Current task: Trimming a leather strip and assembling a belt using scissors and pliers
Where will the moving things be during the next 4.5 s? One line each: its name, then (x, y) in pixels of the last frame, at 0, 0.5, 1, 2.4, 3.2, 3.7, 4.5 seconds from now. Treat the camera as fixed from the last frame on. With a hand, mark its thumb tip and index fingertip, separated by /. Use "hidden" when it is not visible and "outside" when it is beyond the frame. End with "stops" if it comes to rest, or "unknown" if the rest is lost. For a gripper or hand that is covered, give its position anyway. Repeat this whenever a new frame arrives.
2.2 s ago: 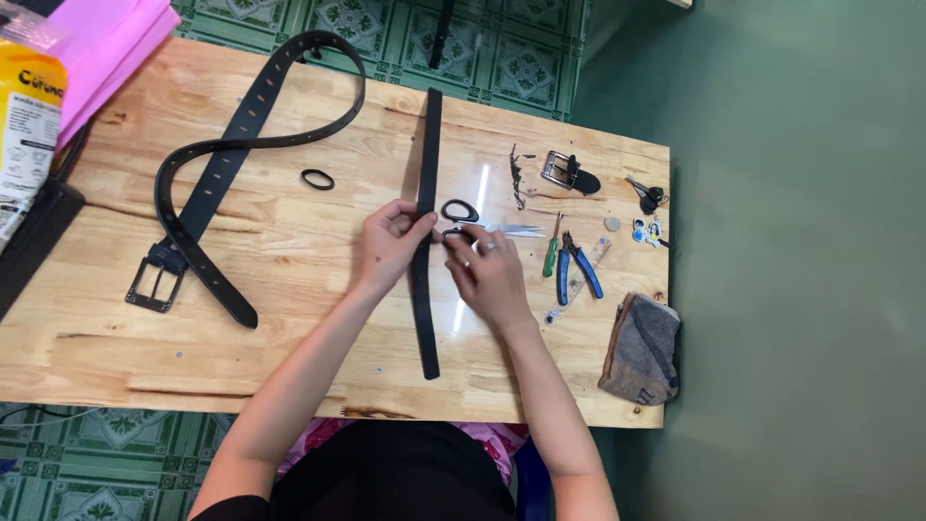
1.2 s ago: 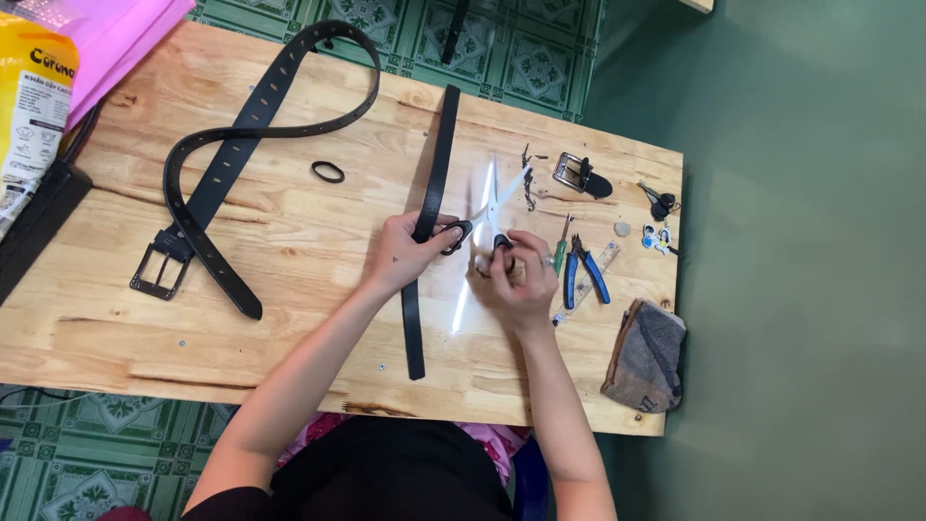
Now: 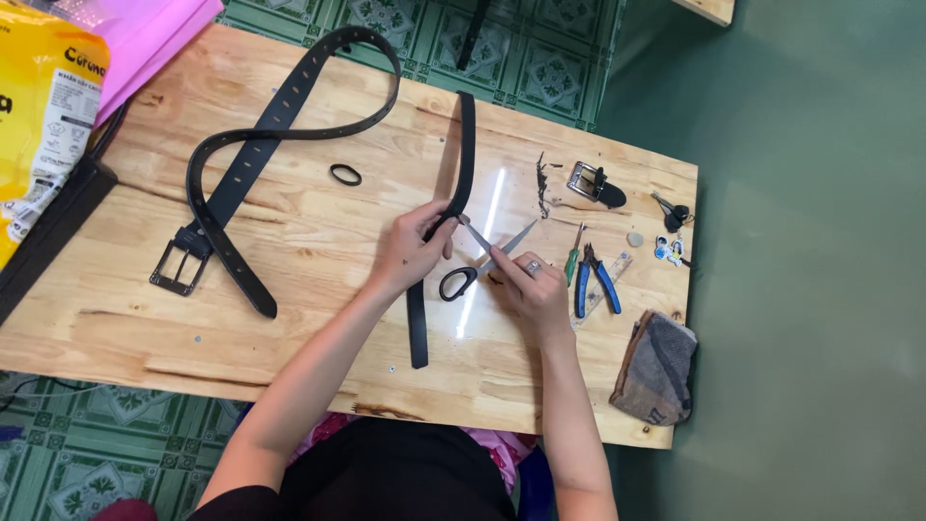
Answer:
left hand: (454, 220)/(465, 205) (455, 219)/(464, 207) (451, 225)/(466, 198) (447, 231)/(467, 209) (452, 226)/(465, 201) (445, 229)/(462, 205) (448, 237)/(467, 212)
right hand: (499, 262)/(494, 249) (494, 264)/(491, 248) (498, 266)/(486, 248) (514, 247)/(497, 238) (520, 262)/(494, 238) (511, 259)/(495, 243) (507, 259)/(494, 246)

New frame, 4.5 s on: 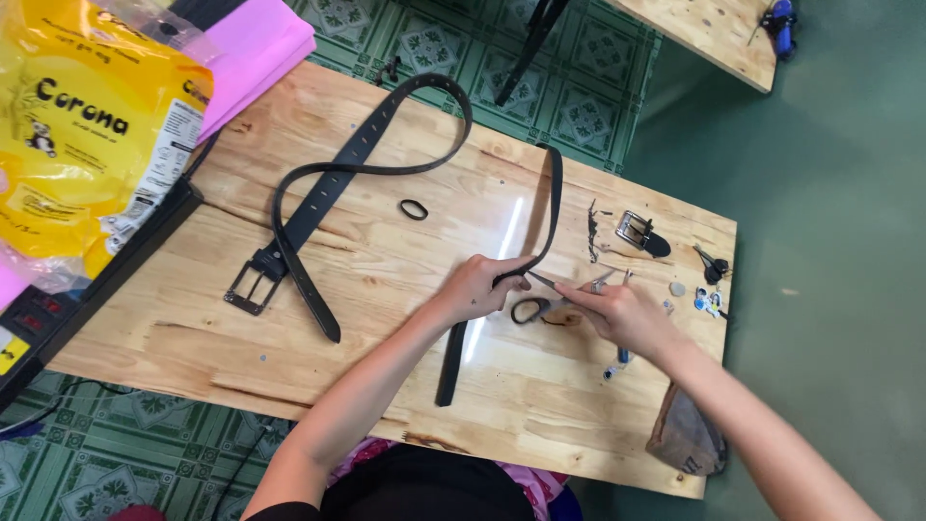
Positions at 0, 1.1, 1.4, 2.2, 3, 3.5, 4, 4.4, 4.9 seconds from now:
right hand: (575, 306)/(561, 292) (583, 308)/(564, 295) (565, 304)/(554, 289) (570, 310)/(557, 295) (593, 301)/(569, 291) (588, 308)/(563, 292) (568, 310)/(556, 299) (566, 298)/(554, 287) (570, 310)/(558, 297)

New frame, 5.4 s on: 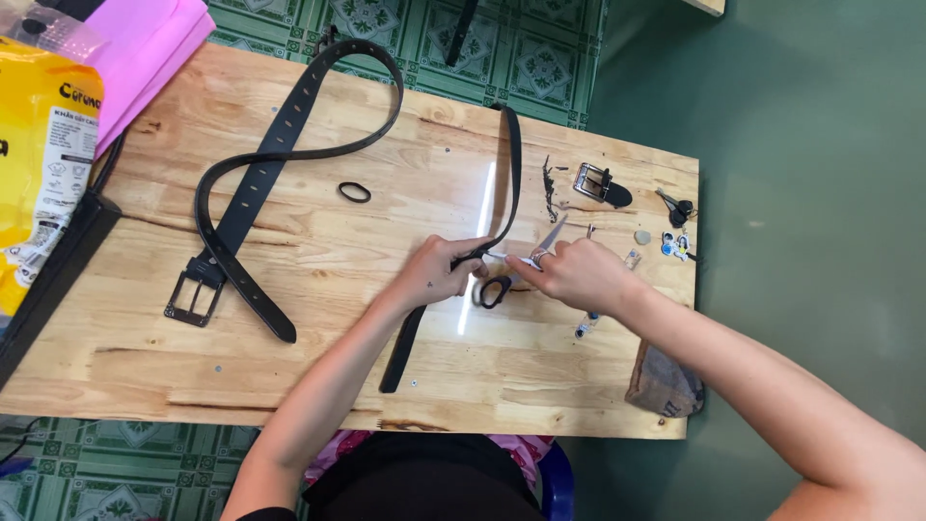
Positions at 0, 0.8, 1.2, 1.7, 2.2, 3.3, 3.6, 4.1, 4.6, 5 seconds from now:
black leather strip: (467, 255) (468, 255) (468, 257) (465, 253) (471, 260) (482, 268) (477, 261) (478, 263) (477, 264) (470, 260)
black-handled scissors: (524, 266) (519, 271) (520, 271) (514, 271) (524, 278) (531, 288) (534, 287) (535, 288) (534, 290) (525, 285)
left hand: (474, 262)/(494, 236) (473, 263)/(488, 245) (472, 265)/(492, 242) (478, 257)/(489, 231) (482, 249)/(484, 245) (494, 252)/(495, 251) (487, 245)/(488, 246) (486, 247)/(489, 250) (485, 251)/(489, 255) (476, 242)/(481, 244)
right hand: (537, 273)/(519, 261) (523, 278)/(508, 266) (540, 278)/(518, 266) (521, 293)/(512, 262) (538, 294)/(529, 274) (537, 290)/(531, 307) (555, 316)/(550, 263) (550, 305)/(542, 290) (555, 288)/(544, 293) (545, 289)/(544, 278)

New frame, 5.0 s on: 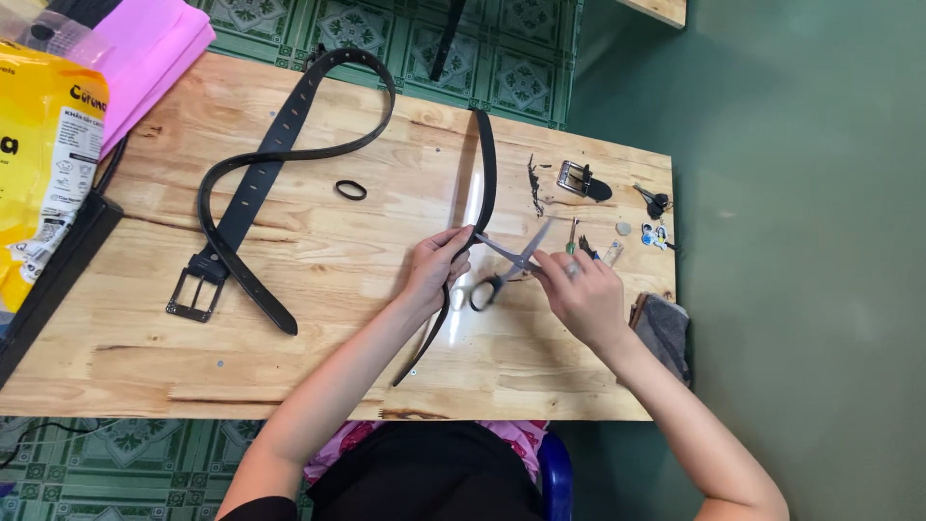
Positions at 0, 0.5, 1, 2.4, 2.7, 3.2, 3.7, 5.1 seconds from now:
right hand: (537, 267)/(537, 256) (544, 277)/(525, 261) (529, 288)/(513, 282) (536, 272)/(526, 256) (539, 259)/(522, 250) (531, 248)/(525, 240) (508, 281)/(525, 242) (533, 250)/(524, 243)

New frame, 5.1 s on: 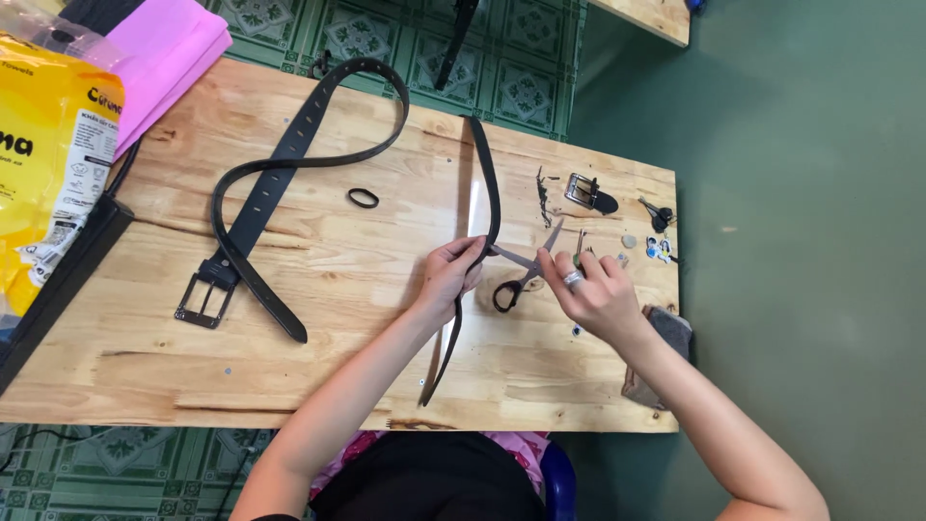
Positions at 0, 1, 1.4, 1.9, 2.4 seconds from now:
black leather strip: (479, 258) (511, 271) (513, 271) (515, 276) (498, 273)
black-handled scissors: (532, 269) (557, 303) (541, 314) (560, 311) (547, 300)
left hand: (483, 239)/(490, 240) (519, 281)/(516, 251) (513, 278)/(511, 239) (520, 273)/(515, 246) (506, 259)/(501, 249)
right hand: (551, 262)/(543, 254) (564, 309)/(555, 325) (546, 317)/(562, 363) (560, 322)/(562, 344) (580, 295)/(564, 285)

